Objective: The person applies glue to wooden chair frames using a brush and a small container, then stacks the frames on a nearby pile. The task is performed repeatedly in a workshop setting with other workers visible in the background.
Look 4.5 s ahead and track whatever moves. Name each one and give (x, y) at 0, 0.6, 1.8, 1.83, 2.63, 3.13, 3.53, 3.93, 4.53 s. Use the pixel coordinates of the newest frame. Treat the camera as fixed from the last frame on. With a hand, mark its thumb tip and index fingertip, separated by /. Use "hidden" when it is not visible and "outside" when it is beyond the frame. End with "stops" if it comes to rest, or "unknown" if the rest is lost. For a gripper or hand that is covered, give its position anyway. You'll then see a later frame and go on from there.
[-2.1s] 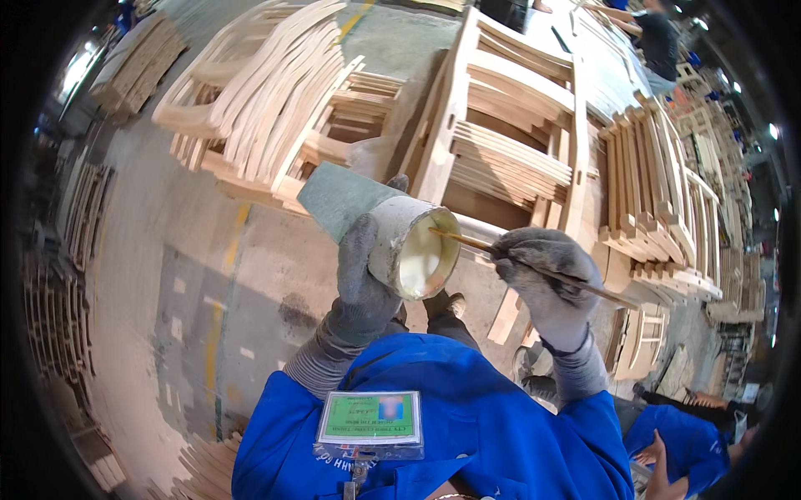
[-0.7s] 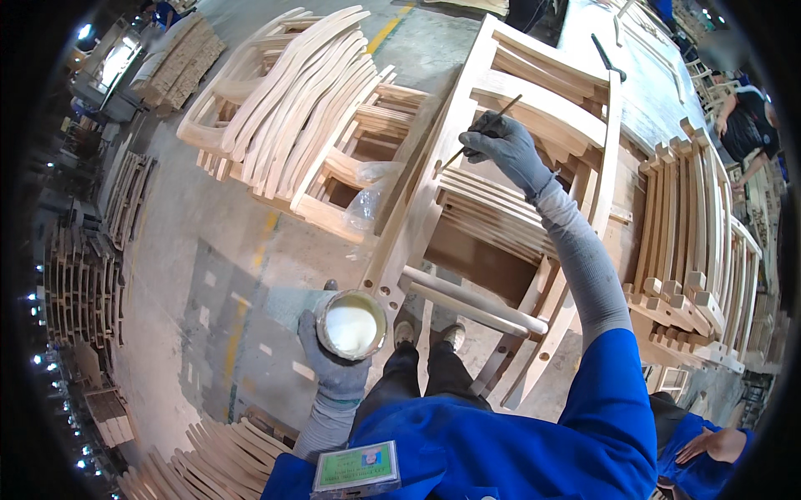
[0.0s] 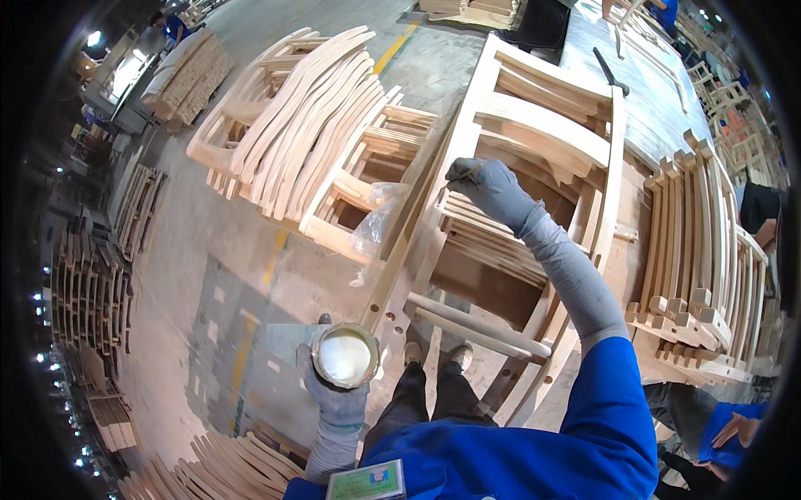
small glue cup with flat grey blade: (344, 356) (350, 326) (419, 312) (417, 311) (387, 303) (361, 304) (353, 306) (359, 313) (513, 428)
thin wooden glue brush: (461, 176) (503, 182) (613, 323) (636, 287) (608, 240) (615, 240) (601, 284) (603, 315) (660, 459)
left hand: (300, 353)/(323, 324) (314, 321)/(326, 288) (398, 323)/(389, 286) (393, 317)/(393, 280) (393, 319)/(351, 286) (319, 296)/(336, 269) (340, 311)/(324, 284) (351, 325)/(328, 293) (515, 440)/(485, 403)
right hand: (451, 185)/(452, 182) (491, 192)/(485, 181) (639, 322)/(638, 319) (642, 302)/(641, 302) (598, 242)/(607, 239) (604, 240)/(613, 240) (597, 295)/(594, 291) (601, 319)/(593, 317) (655, 464)/(662, 457)

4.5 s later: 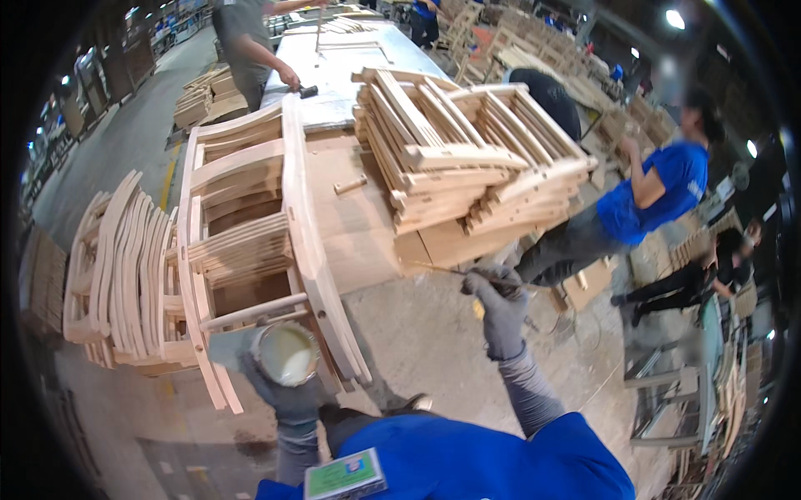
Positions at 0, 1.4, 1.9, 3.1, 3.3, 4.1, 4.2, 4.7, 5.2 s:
small glue cup with flat grey blade: (284, 354) (420, 132) (460, 119) (464, 124) (454, 132) (446, 136) (447, 136) (440, 135) (436, 128)
thin wooden glue brush: (473, 275) (534, 145) (528, 101) (524, 127) (541, 131) (527, 139) (527, 139) (531, 137) (503, 122)
left hand: (290, 360)/(244, 345) (399, 116)/(407, 113) (439, 104)/(445, 103) (443, 112)/(448, 108) (433, 119)/(437, 114) (433, 125)/(424, 118) (432, 125)/(424, 117) (421, 123)/(419, 117) (417, 116)/(414, 114)
right hand: (472, 282)/(475, 272) (541, 146)/(540, 144) (520, 108)/(522, 98) (536, 126)/(533, 124) (536, 131)/(535, 134) (520, 140)/(521, 144) (519, 139)/(521, 144) (523, 136)/(524, 142) (498, 129)/(498, 121)

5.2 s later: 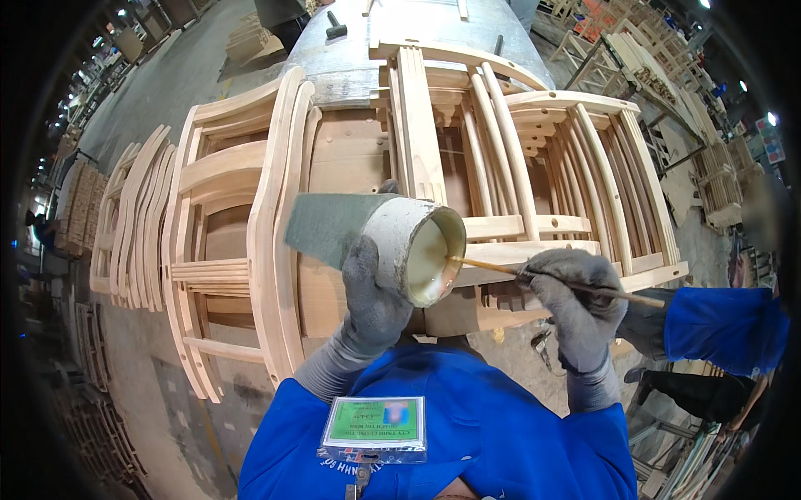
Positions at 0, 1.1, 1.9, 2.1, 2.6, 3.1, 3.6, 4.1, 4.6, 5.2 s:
small glue cup with flat grey blade: (411, 250) (355, 203) (320, 209) (319, 211) (302, 249) (305, 243) (369, 204) (383, 191) (384, 154) (359, 162)
thin wooden glue brush: (553, 280) (542, 38) (522, 40) (529, 41) (522, 43) (529, 47) (513, 174) (491, 157) (447, 94) (449, 25)
left hand: (359, 239)/(389, 193) (301, 202)/(325, 170) (282, 209)/(292, 183) (273, 216)/(290, 183) (254, 267)/(269, 223) (252, 256)/(279, 207) (320, 187)/(352, 163) (335, 178)/(368, 155) (336, 142)/(374, 127) (313, 155)/(346, 139)
right hand: (535, 294)/(546, 271) (540, 29)/(537, 36) (514, 39)/(516, 44) (520, 40)/(522, 44) (514, 40)/(519, 47) (536, 44)/(530, 46) (495, 193)/(497, 168) (494, 159)/(492, 151) (467, 72)/(455, 75) (448, 14)/(452, 21)

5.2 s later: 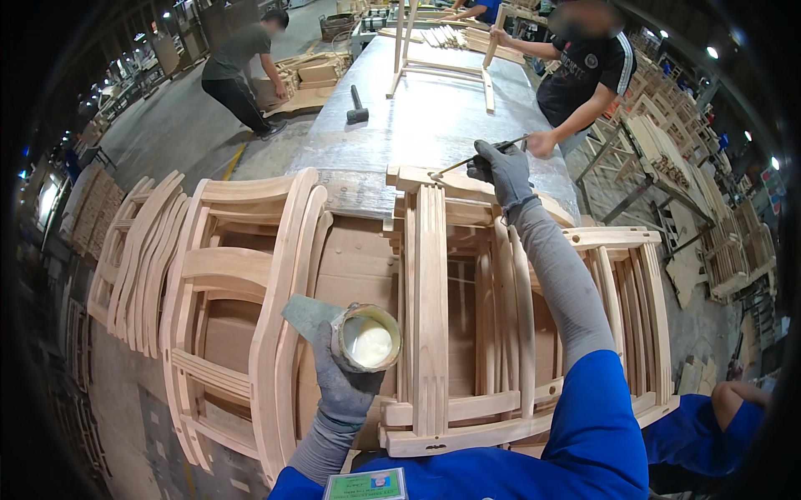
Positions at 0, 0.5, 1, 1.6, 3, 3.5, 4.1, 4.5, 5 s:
small glue cup with flat grey blade: (365, 339) (358, 340) (350, 342) (340, 348) (382, 450) (367, 428) (335, 428) (327, 423) (318, 429)
thin wooden glue brush: (479, 155) (457, 136) (451, 133) (449, 136) (488, 480) (504, 479) (513, 452) (505, 458) (484, 465)
left hand: (318, 326)/(353, 308) (312, 329)/(344, 310) (303, 333)/(336, 312) (292, 340)/(323, 318) (315, 445)/(358, 395) (306, 430)/(337, 384) (283, 426)/(312, 391) (274, 423)/(300, 386) (265, 427)/(290, 389)
right hand: (480, 141)/(484, 148) (446, 137)/(455, 140) (435, 135)/(447, 138) (439, 138)/(446, 141) (495, 491)/(506, 486) (513, 489)/(529, 475) (517, 450)/(521, 442) (494, 454)/(501, 447) (460, 464)/(470, 459)

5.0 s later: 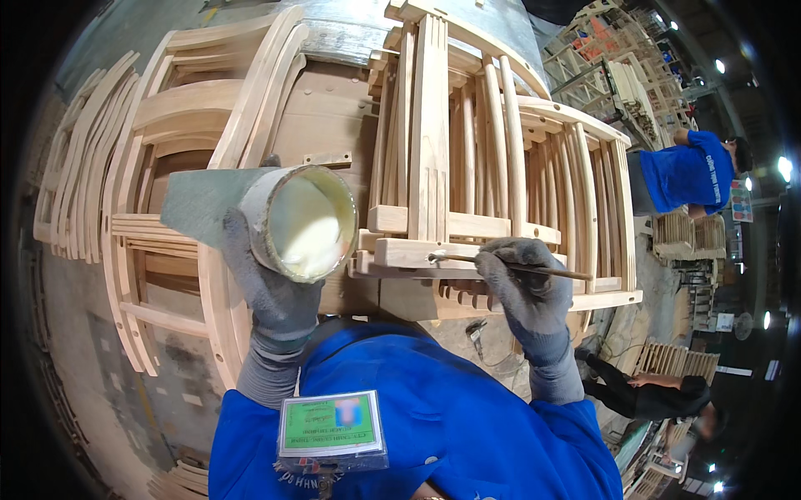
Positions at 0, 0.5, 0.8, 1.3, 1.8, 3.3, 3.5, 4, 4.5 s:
small glue cup with flat grey blade: (298, 222) (301, 227) (306, 224) (319, 219) (228, 262) (156, 445) (136, 444) (129, 441) (150, 457)
thin wooden glue brush: (511, 266) (512, 264) (521, 269) (584, 120) (490, 20) (576, 91) (556, 127) (499, 214) (501, 219)
left hand: (225, 220)/(267, 168) (235, 228)/(265, 173) (248, 226)/(272, 173) (242, 216)/(283, 164) (173, 287)/(192, 229) (154, 486)/(124, 440) (141, 465)/(110, 421) (140, 447)/(108, 423) (155, 447)/(132, 454)
right hand: (482, 266)/(492, 260) (481, 267)/(492, 259) (504, 278)/(505, 261) (595, 119)/(587, 110) (496, 7)/(494, 16) (580, 102)/(569, 80) (569, 200)/(566, 162) (497, 213)/(504, 187) (504, 200)/(513, 180)

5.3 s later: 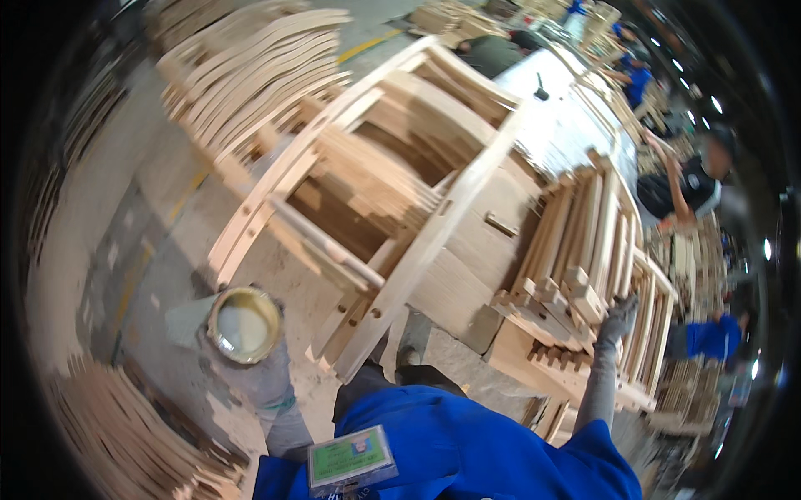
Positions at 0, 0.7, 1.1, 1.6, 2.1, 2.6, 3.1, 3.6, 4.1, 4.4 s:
small glue cup with flat grey blade: (244, 325) (454, 345) (543, 395) (553, 464) (549, 479) (542, 498) outside outside outside outside
thin wooden glue brush: (617, 305) (616, 287) (616, 280) (613, 279) (602, 275) stops
left hand: (271, 318)/(208, 313) (477, 349)/(459, 317) (549, 390)/(544, 372) (565, 429)/(564, 425) (560, 454)/(556, 459) (554, 476)/(543, 487) (542, 480)/(536, 492) (519, 482)/(513, 488) (534, 483)/(533, 495) (531, 487)/(523, 494)
right hand: (623, 298)/(635, 287) (607, 286)/(617, 283) (600, 289)/(613, 278) (599, 291)/(613, 277) (591, 287)/(603, 267) (592, 287)/(598, 275) stops

